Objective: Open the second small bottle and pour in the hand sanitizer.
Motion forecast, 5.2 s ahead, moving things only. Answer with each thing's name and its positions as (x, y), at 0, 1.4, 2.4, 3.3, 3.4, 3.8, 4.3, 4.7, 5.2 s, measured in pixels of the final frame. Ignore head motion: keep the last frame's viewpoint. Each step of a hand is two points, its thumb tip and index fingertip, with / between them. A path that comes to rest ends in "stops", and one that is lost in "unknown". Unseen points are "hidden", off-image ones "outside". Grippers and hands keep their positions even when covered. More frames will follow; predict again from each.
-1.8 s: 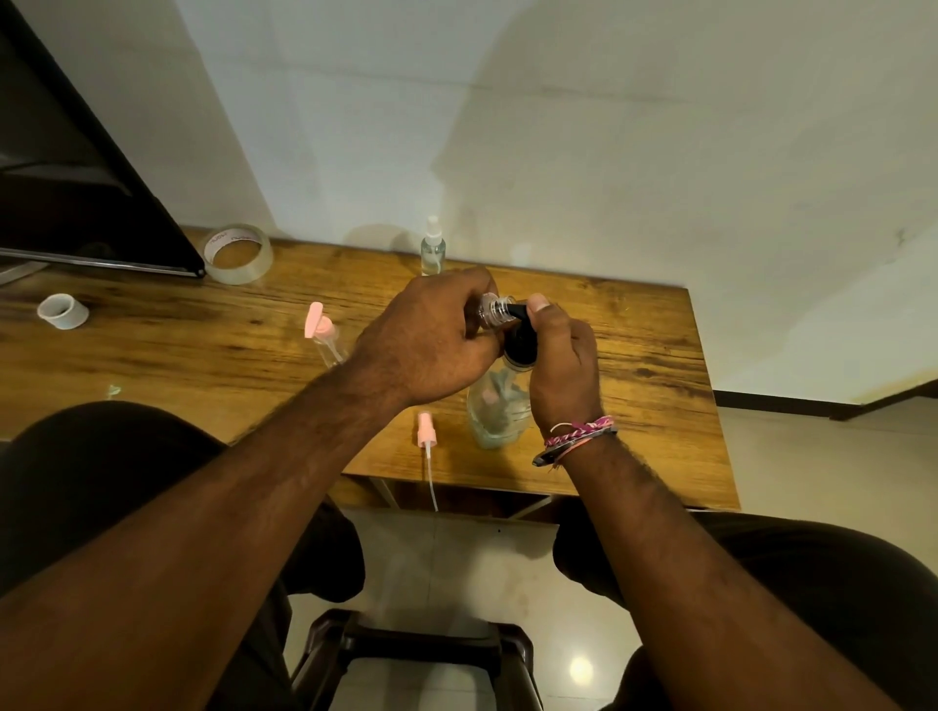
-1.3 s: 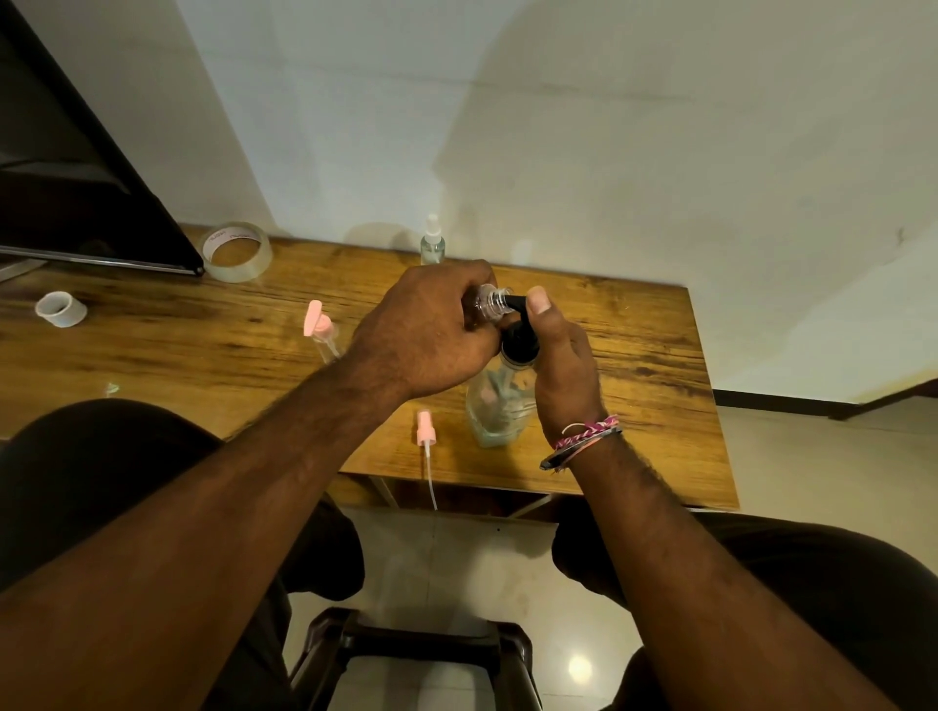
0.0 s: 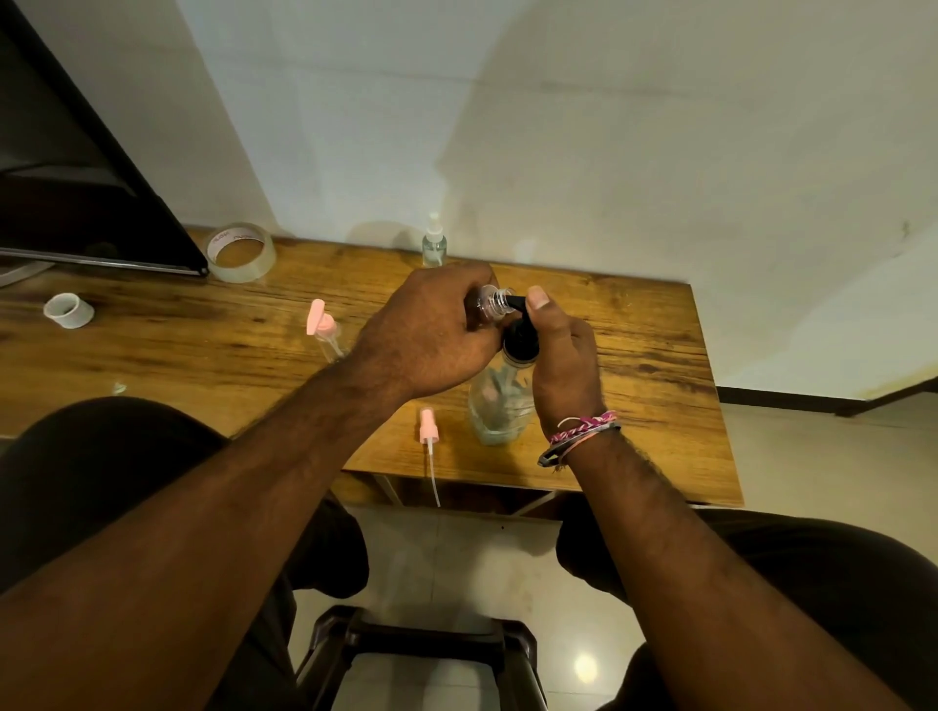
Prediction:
right hand: (539, 292)/(498, 327) (542, 290)/(503, 329) (530, 288)/(489, 305) (533, 297)/(502, 332) (534, 301)/(499, 327) (536, 296)/(495, 324) (531, 298)/(504, 334) (525, 289)/(496, 331) (531, 296)/(489, 313)

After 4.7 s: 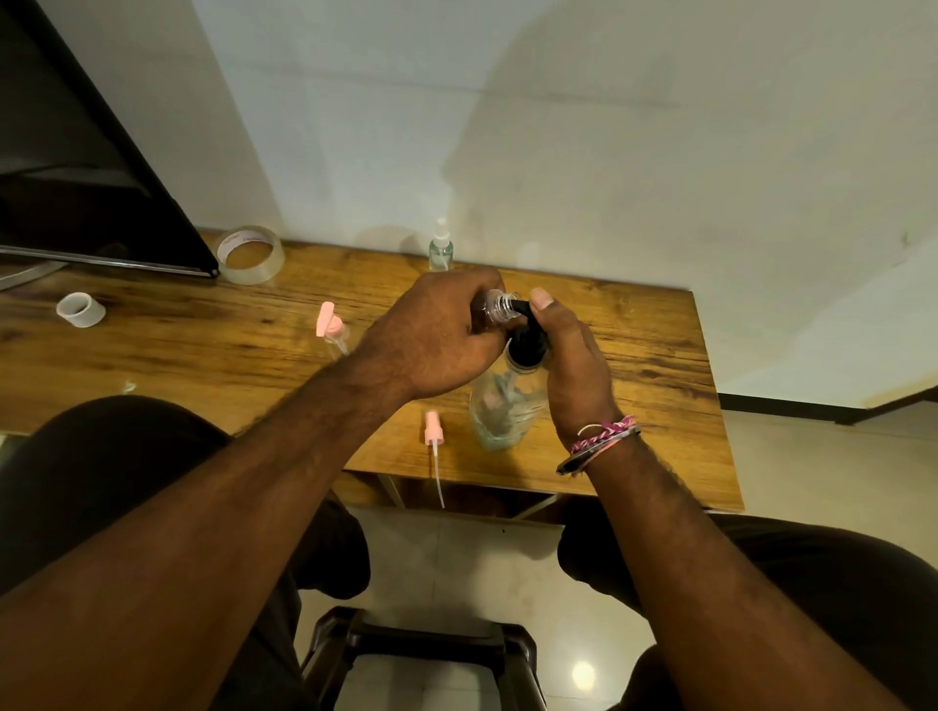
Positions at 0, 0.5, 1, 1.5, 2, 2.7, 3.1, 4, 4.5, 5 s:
left hand: (505, 328)/(500, 320) (502, 342)/(498, 326) (504, 342)/(499, 324) (504, 337)/(497, 327) (500, 347)/(499, 332) (511, 330)/(507, 313) (505, 334)/(504, 317) (512, 322)/(503, 311) (504, 341)/(501, 321) (504, 338)/(498, 319)
right hand: (532, 295)/(503, 336) (537, 302)/(496, 317) (529, 297)/(509, 341) (535, 289)/(488, 308) (530, 305)/(498, 341) (553, 287)/(511, 319) (550, 290)/(513, 328) (537, 300)/(503, 327) stops

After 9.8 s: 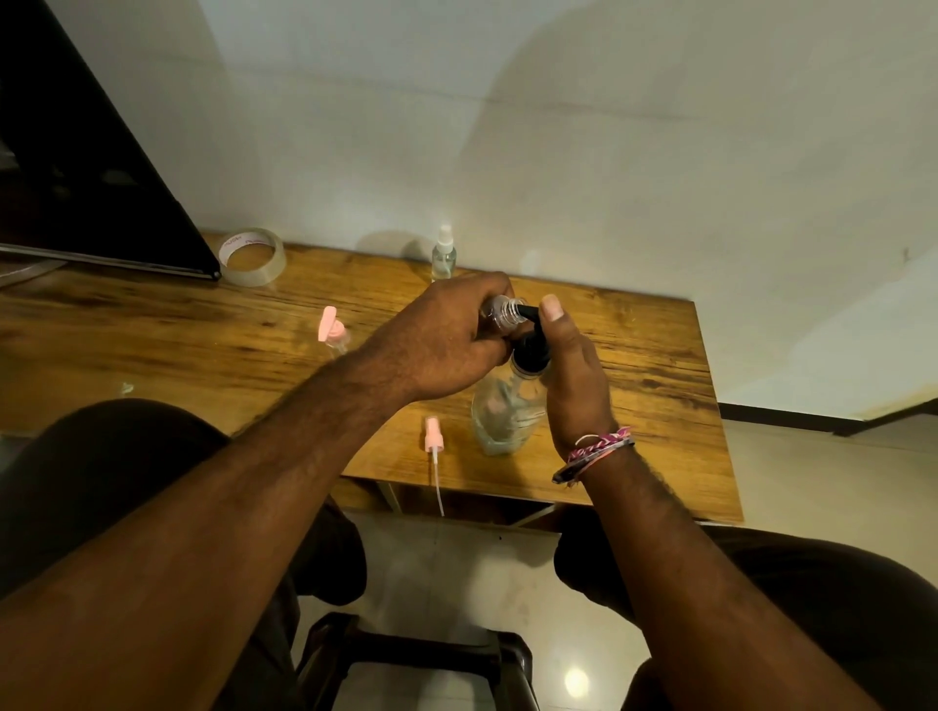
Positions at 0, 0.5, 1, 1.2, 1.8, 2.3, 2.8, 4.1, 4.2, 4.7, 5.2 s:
right hand: (543, 301)/(499, 324) (549, 304)/(509, 340) (542, 303)/(500, 328) (538, 299)/(500, 325) (540, 305)/(508, 349) (539, 301)/(502, 346) (541, 306)/(496, 318) (537, 300)/(490, 316) (539, 301)/(489, 318) (532, 307)/(498, 345) (533, 307)/(490, 327)

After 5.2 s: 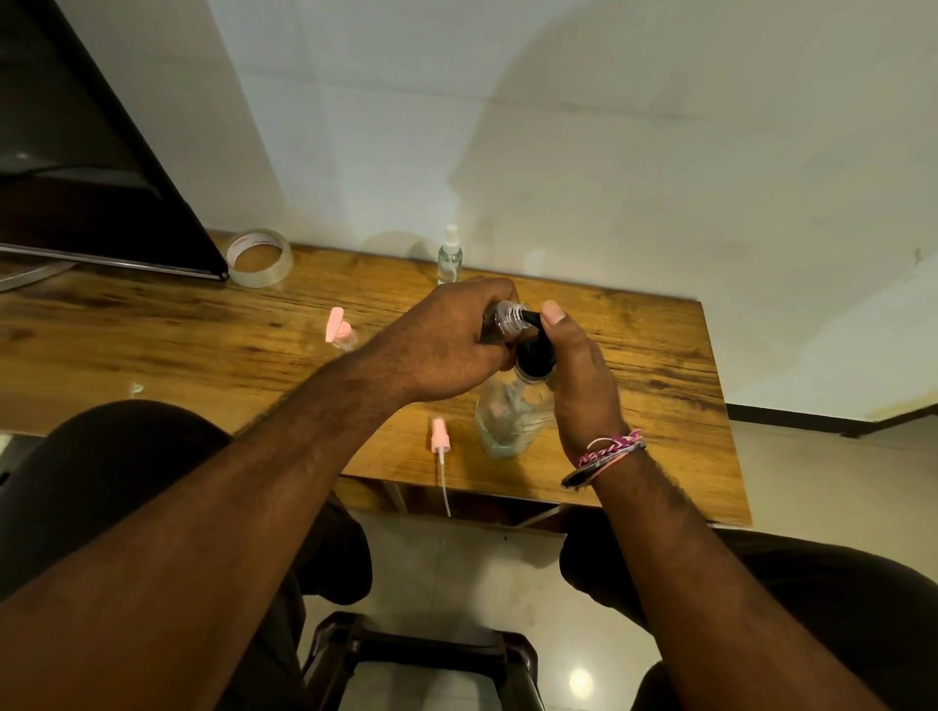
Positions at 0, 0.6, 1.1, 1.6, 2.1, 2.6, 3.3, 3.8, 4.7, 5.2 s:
right hand: (541, 308)/(498, 328) (542, 309)/(503, 323) (536, 310)/(511, 356) (542, 298)/(501, 325) (534, 300)/(511, 368) (541, 303)/(508, 356) (542, 306)/(503, 351) (540, 308)/(509, 363) (544, 304)/(506, 349) (538, 308)/(509, 364)

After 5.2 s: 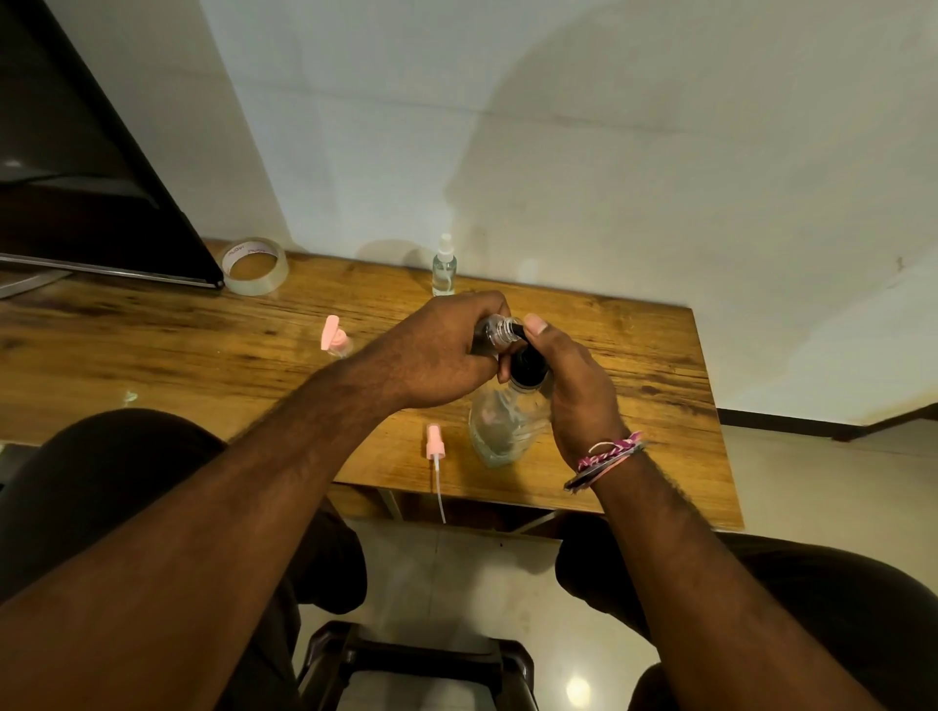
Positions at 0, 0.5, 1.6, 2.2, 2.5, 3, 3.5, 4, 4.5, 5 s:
right hand: (530, 317)/(502, 371) (532, 313)/(501, 367) (530, 315)/(503, 367) (543, 313)/(500, 363) (538, 317)/(499, 360) (538, 321)/(506, 375) (551, 312)/(497, 338) (542, 319)/(501, 360) (539, 321)/(506, 372) (537, 312)/(501, 360)

